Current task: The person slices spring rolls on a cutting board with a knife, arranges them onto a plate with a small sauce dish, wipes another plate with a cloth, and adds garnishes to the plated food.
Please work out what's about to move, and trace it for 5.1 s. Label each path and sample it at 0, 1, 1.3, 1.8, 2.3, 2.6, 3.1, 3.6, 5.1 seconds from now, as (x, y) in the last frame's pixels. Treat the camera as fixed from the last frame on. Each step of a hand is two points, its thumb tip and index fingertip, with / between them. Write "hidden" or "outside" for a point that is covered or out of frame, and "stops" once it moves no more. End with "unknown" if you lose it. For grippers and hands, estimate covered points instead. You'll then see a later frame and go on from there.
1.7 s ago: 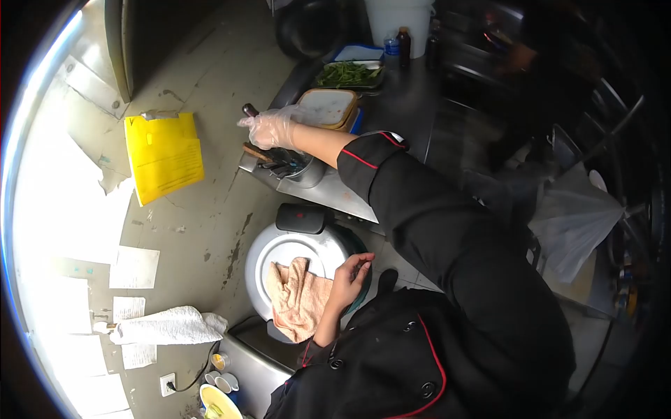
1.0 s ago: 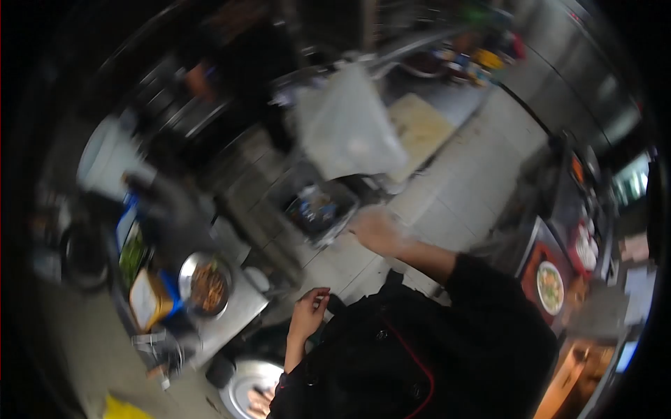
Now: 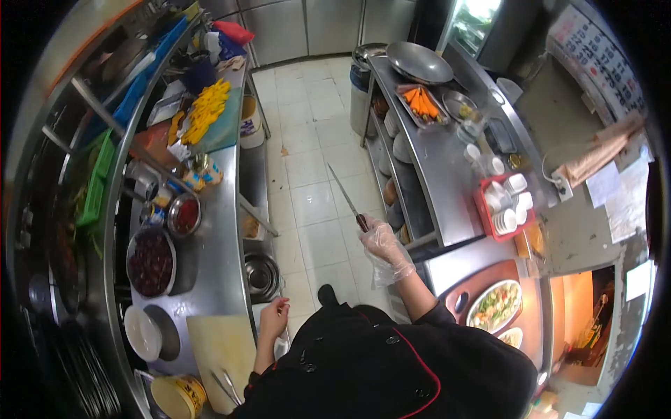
kitchen knife with dark handle: (348, 199) (215, 34) (196, 45) (196, 47) (202, 39) (202, 39) hidden hidden hidden
rectangular metal tray: hidden hidden (178, 86) (178, 86) (181, 86) (183, 87) (187, 87) (349, 27) hidden
left hand: (287, 305)/(286, 300) (232, 118)/(233, 130) (218, 117)/(224, 124) (219, 98)/(219, 104) (181, 118)/(178, 121) (181, 123)/(178, 126) (184, 113)/(184, 115) (325, 41)/(323, 42) (375, 146)/(373, 152)
right hand: (361, 231)/(364, 214) (224, 29)/(222, 26) (195, 30)/(197, 30) (199, 35)/(197, 34) (231, 31)/(229, 30) (282, 48)/(281, 47) (308, 75)/(305, 72) (383, 73)/(384, 67) (290, 192)/(291, 196)

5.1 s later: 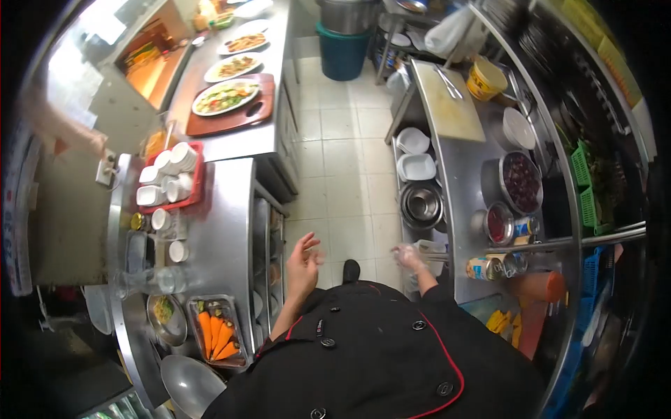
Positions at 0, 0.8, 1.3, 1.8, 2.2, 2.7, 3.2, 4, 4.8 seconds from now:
empty white oval plate: hidden hidden hidden hidden (275, 296) (323, 178) (351, 86) (392, 23) outside
left hand: (308, 247)/(312, 243) (262, 310)/(268, 318) (268, 327)/(262, 330) (253, 328)/(253, 322) (291, 322)/(279, 315) (308, 220)/(304, 202) (324, 99)/(327, 86) (334, 35)/(332, 42) outside
right hand: (393, 253)/(391, 251) (396, 271)/(395, 270) (388, 245)/(386, 243) (383, 249)/(379, 249) (390, 244)/(386, 246) (360, 173)/(351, 179) (369, 99)/(367, 97) (396, 30)/(396, 31) outside

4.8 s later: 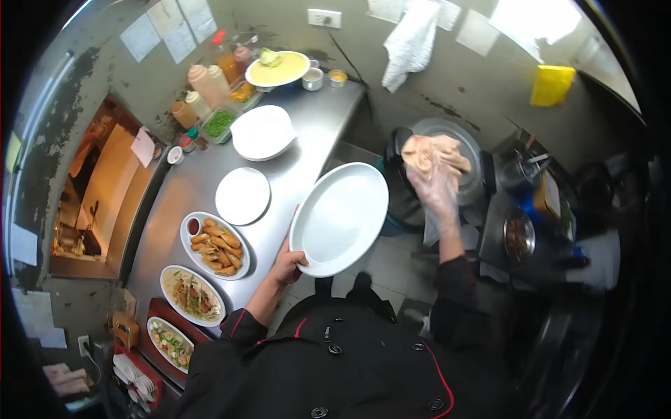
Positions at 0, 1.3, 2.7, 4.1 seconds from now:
empty white oval plate: (339, 219) (390, 230) (385, 186) (416, 206)
peach cloth: (434, 155) (375, 207) (360, 183) (359, 181)
left hand: (303, 265)/(304, 217) (360, 240)/(368, 206) (357, 233)/(347, 181) (367, 247)/(369, 212)
right hand: (413, 178)/(436, 155) (377, 193)/(364, 182) (374, 191)/(367, 172) (436, 227)/(410, 237)

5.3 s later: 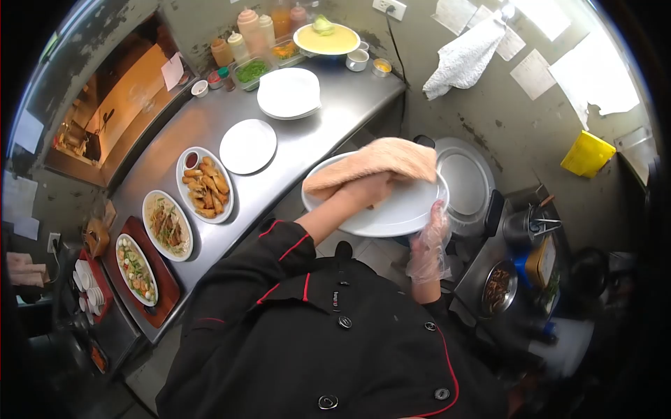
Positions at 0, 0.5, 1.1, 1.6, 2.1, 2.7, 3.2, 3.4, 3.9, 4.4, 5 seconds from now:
empty white oval plate: (377, 199) (364, 186) (366, 200) (347, 199) (357, 201) (344, 174) (341, 185) (343, 197) (290, 202) (254, 247) (271, 198)
peach cloth: (375, 163) (394, 206) (385, 198) (372, 154) (422, 180) (409, 189) (360, 181) (415, 151) (453, 173) (453, 173) hidden
small round white plate: (248, 147) (248, 147) (248, 147) (248, 147) (248, 147) (248, 147) (248, 147) (248, 147) (248, 147) (244, 145) (199, 117)
left hand: (390, 185)/(401, 177) (417, 211)/(411, 196) (319, 238)/(337, 209) (315, 239)/(320, 185) (306, 240)/(320, 203) (316, 208)/(307, 171) (311, 191)/(310, 169) (296, 203)/(302, 188) (251, 234)/(261, 221) (226, 276)/(222, 264) (253, 226)/(251, 221)
right hand: (439, 200)/(432, 194) (430, 198)/(417, 191) (422, 178)/(419, 170) (380, 162)/(383, 131) (432, 181)/(425, 167) (414, 179)/(411, 171) (363, 196)/(364, 185) (418, 159)/(426, 152) (404, 166)/(408, 161) (262, 152)/(267, 151) (223, 120)/(229, 121)

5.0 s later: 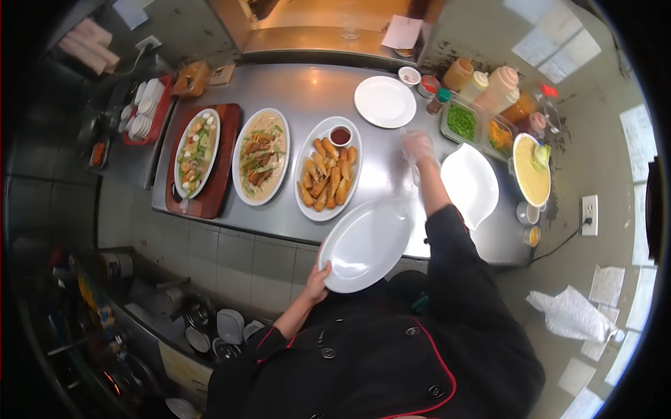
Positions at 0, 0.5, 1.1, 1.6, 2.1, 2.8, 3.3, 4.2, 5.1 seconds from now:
empty white oval plate: (365, 244) (391, 195) (390, 181) stops
pinch of green garnish: hidden hidden hidden hidden hidden hidden (516, 132) (345, 163) (331, 150)
left hand: (331, 261)/(333, 248) (371, 237)/(361, 225) (328, 282)/(328, 274) (300, 346)/(300, 342) (304, 334)/(302, 329) (309, 333)/(303, 328) (311, 334)/(305, 330) (317, 331)/(310, 328) (308, 336)/(304, 334)
right hand: (401, 135)/(404, 139) (409, 208)/(427, 190) (501, 132)/(502, 131) (502, 134)/(502, 127) (495, 130)/(498, 126) (494, 130)/(494, 131) (517, 125)/(519, 125) (345, 165)/(344, 162) (325, 150)/(327, 145)

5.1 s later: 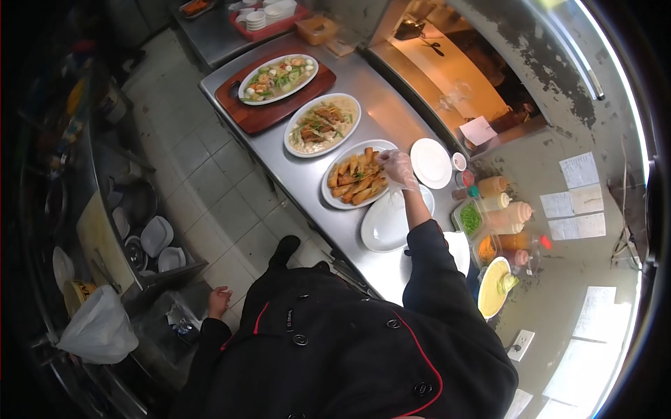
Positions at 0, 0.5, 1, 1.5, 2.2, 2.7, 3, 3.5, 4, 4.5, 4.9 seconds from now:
pinch of green garnish: (377, 163) (381, 166) (359, 169) (359, 173) stops
clear stemmed glass: (455, 95) (455, 95) (455, 95) (455, 95) (455, 95) (455, 95) (455, 95) (468, 142) (465, 314) (456, 319) (441, 328)
left hand: (232, 292)/(227, 288) (234, 287)/(228, 283) (234, 286)/(231, 282) (238, 287)/(234, 281) (247, 285)/(244, 281) (243, 238)/(242, 236) (239, 260)/(239, 258) (242, 231)/(243, 229) (263, 227)/(264, 224) (255, 258)/(254, 254) (227, 270)/(225, 267)
right hand: (379, 159)/(381, 157) (385, 164)/(385, 160) (365, 170)/(360, 160) (351, 182)/(352, 169) (419, 172)/(429, 157) (451, 98)/(473, 80) (449, 87)/(463, 72) (473, 140)/(480, 130) (465, 311)/(479, 305) (485, 283)/(507, 284) (351, 217)/(352, 204)

